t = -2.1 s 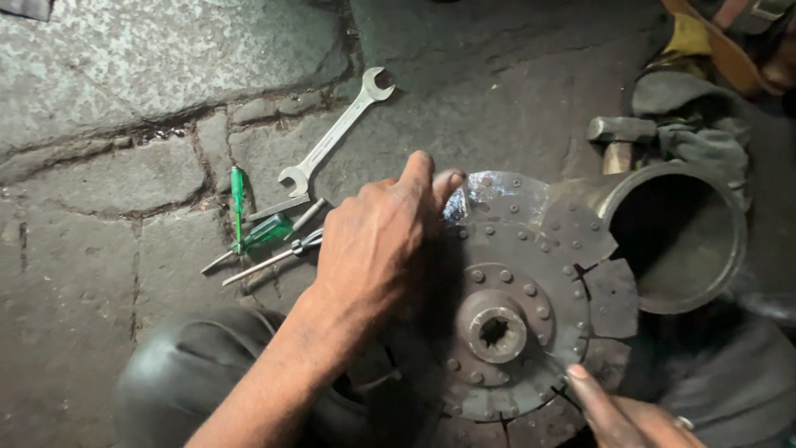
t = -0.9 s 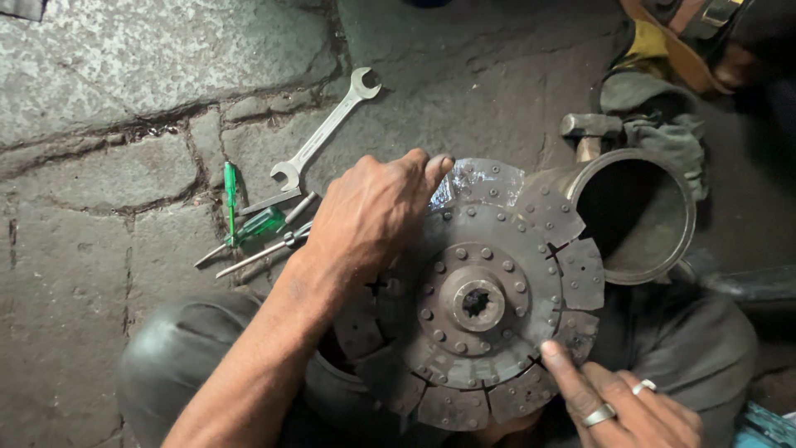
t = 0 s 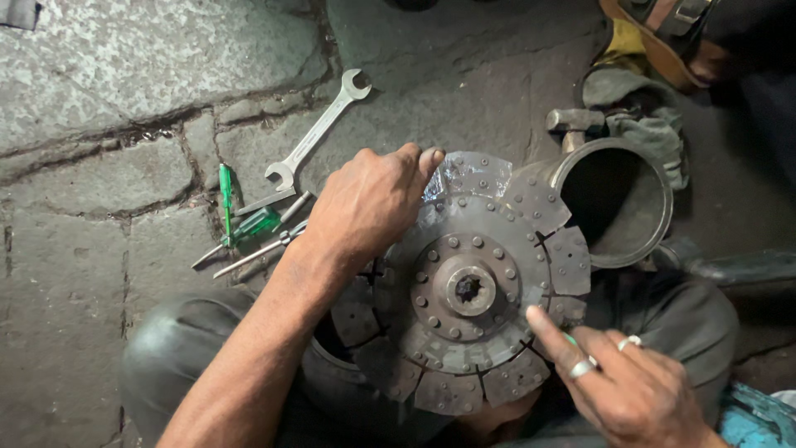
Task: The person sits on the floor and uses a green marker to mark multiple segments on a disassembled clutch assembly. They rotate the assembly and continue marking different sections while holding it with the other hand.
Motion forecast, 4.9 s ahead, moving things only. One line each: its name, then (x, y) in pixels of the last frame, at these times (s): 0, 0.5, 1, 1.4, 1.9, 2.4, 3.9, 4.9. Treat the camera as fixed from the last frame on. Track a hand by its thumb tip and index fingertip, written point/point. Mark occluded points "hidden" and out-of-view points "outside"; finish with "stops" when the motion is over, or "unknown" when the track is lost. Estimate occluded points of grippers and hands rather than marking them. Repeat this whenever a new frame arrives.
green marker-like tool with metal tip: (570, 340) (564, 331) (566, 333) (560, 336) (557, 334) (554, 348) (563, 332) hidden
right hand: (562, 366)/(533, 325) (558, 360)/(531, 312) (556, 350)/(525, 312) (557, 346)/(525, 314) (557, 351)/(523, 310) (556, 354)/(525, 318) (550, 353)/(523, 309) (551, 362)/(530, 325)

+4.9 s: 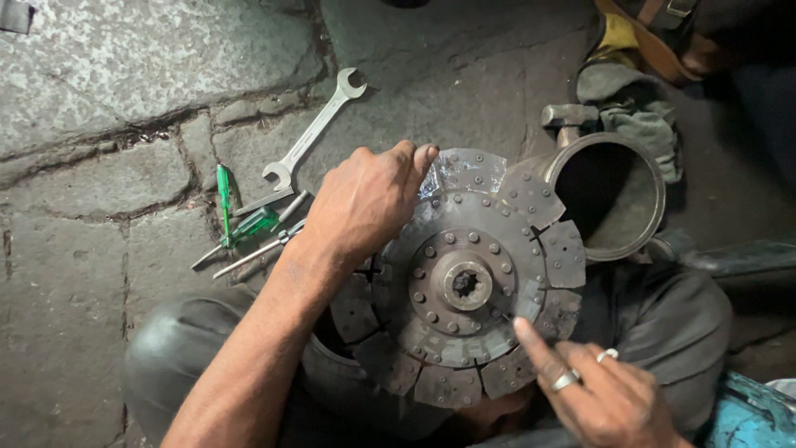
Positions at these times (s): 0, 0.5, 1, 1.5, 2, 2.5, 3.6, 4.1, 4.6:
green marker-like tool with metal tip: hidden hidden hidden (525, 333) (551, 359) hidden hidden hidden hidden
right hand: (547, 353)/(525, 318) (548, 366)/(525, 326) (541, 373)/(517, 336) (544, 365)/(518, 326) (538, 371)/(503, 329) (534, 370)/(517, 328) (543, 381)/(515, 337) (551, 388)/(511, 341) (543, 391)/(498, 335)

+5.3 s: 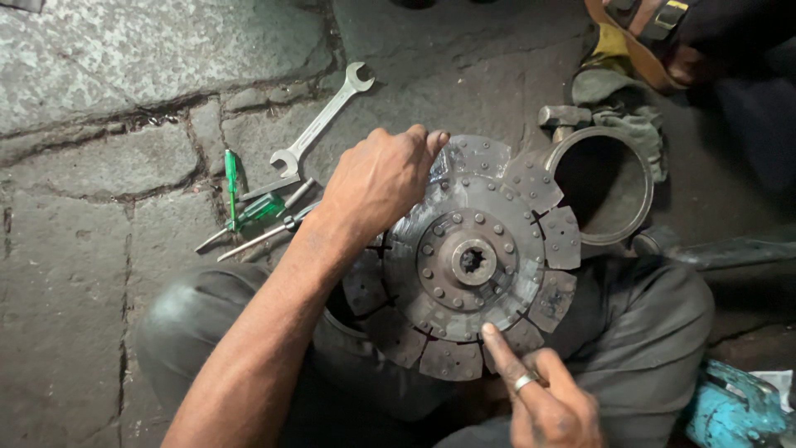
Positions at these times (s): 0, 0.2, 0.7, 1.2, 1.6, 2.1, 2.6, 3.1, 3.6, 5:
left hand: (445, 133)/(416, 154) (442, 133)/(416, 156) (443, 131)/(416, 153) (444, 131)/(418, 153) (446, 133)/(420, 153) (446, 131)/(420, 149) (445, 130)/(419, 150) (445, 128)/(419, 147) (444, 128)/(419, 147) (439, 142)/(439, 132)
right hand: (523, 373)/(490, 323) (516, 373)/(488, 327) (515, 371)/(480, 324) (507, 396)/(494, 364) (495, 399)/(487, 367) (472, 401)/(463, 374) (461, 407)/(454, 372) (466, 408)/(458, 369) (470, 409)/(462, 377) (570, 418)/(543, 382)

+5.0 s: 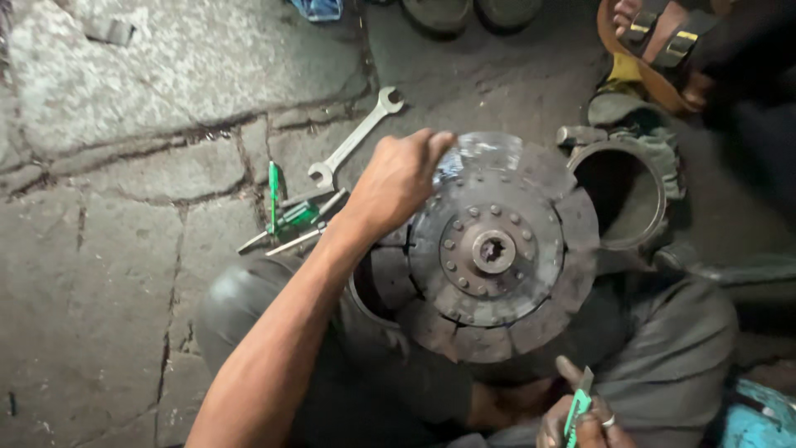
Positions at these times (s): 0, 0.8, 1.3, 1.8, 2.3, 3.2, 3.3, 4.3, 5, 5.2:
segmented metal clutch disc: (485, 248) (461, 215) (457, 211) stops
green marker-like tool with metal tip: (577, 414) (556, 330) (545, 319) (535, 320) (536, 320) hidden hidden hidden hidden hidden
left hand: (448, 146)/(449, 141) (379, 151)/(370, 169) (404, 164)/(374, 145) (400, 161)/(385, 144) (400, 161)/(380, 143) (404, 163)/(382, 141) (404, 163)/(385, 142) stops
right hand: (589, 420)/(562, 385) (559, 334)/(562, 309) (537, 325)/(539, 304) (533, 318)/(537, 305) (531, 329)/(543, 312) (535, 319)/(536, 292) (528, 320)/(531, 297) (545, 321)/(535, 287) (545, 333)/(528, 289) (543, 332)/(526, 289)

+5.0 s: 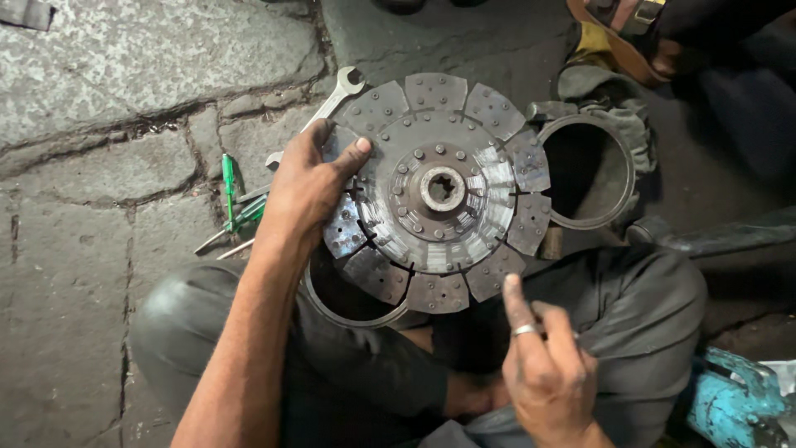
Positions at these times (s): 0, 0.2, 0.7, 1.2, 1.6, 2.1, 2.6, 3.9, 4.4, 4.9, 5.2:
segmented metal clutch disc: (438, 192) (437, 191) (438, 192) (441, 191) (440, 191) (444, 191) (445, 190) (451, 186) (456, 183) stops
green marker-like tool with metal tip: hidden hidden hidden (538, 308) hidden hidden hidden (447, 325) (435, 312) (460, 293) (472, 261)
left hand: (372, 141)/(353, 119) (372, 140)/(355, 121) (372, 142)/(355, 123) (375, 140)/(355, 122) (374, 138)/(366, 126) (377, 137)/(366, 122) (375, 138)/(367, 121) (376, 130)/(343, 109) (381, 128)/(353, 105) (385, 122)/(363, 102) (388, 117)/(363, 96)
right hand: (531, 324)/(513, 278) (530, 324)/(511, 279) (525, 316)/(515, 285) (521, 321)/(512, 288) (525, 319)/(512, 285) (512, 325)/(506, 301) (509, 325)/(503, 300) (457, 332)/(444, 302) (441, 319)/(424, 285) (461, 302)/(451, 258) (470, 271)/(446, 225)

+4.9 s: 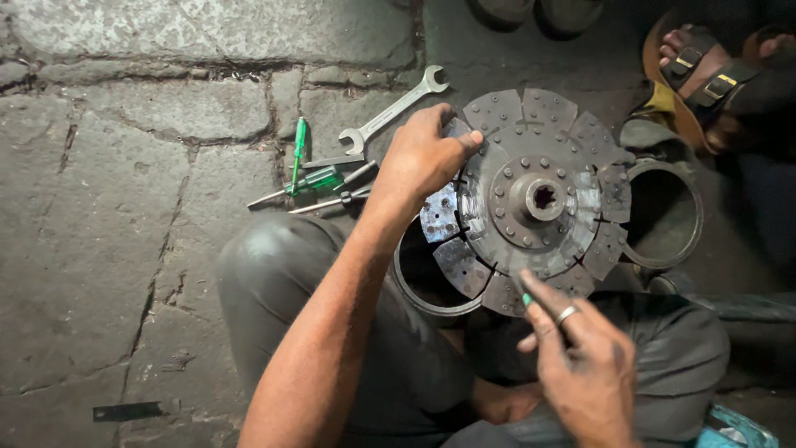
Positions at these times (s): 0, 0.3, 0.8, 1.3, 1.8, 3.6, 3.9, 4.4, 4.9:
segmented metal clutch disc: (530, 202) (535, 200) (538, 197) (538, 198) (538, 196) (553, 278) (542, 291) (518, 270) (563, 266)
green marker-like tool with metal tip: (531, 304) (549, 275) (549, 274) (537, 282) (541, 270) hidden hidden hidden hidden
left hand: (480, 135)/(453, 113) (485, 131)/(455, 108) (489, 131)/(460, 108) (489, 128)/(463, 114) (488, 127)/(463, 122) (513, 196)/(484, 183) (505, 206)/(484, 192) (480, 194)/(464, 181) (494, 182)/(478, 173)
right hand: (530, 312)/(528, 269) (542, 285)/(531, 237) (541, 284)/(551, 252) (530, 284)/(526, 266) (526, 280)/(523, 268) (586, 304)/(594, 290) (608, 286)/(612, 277) unknown

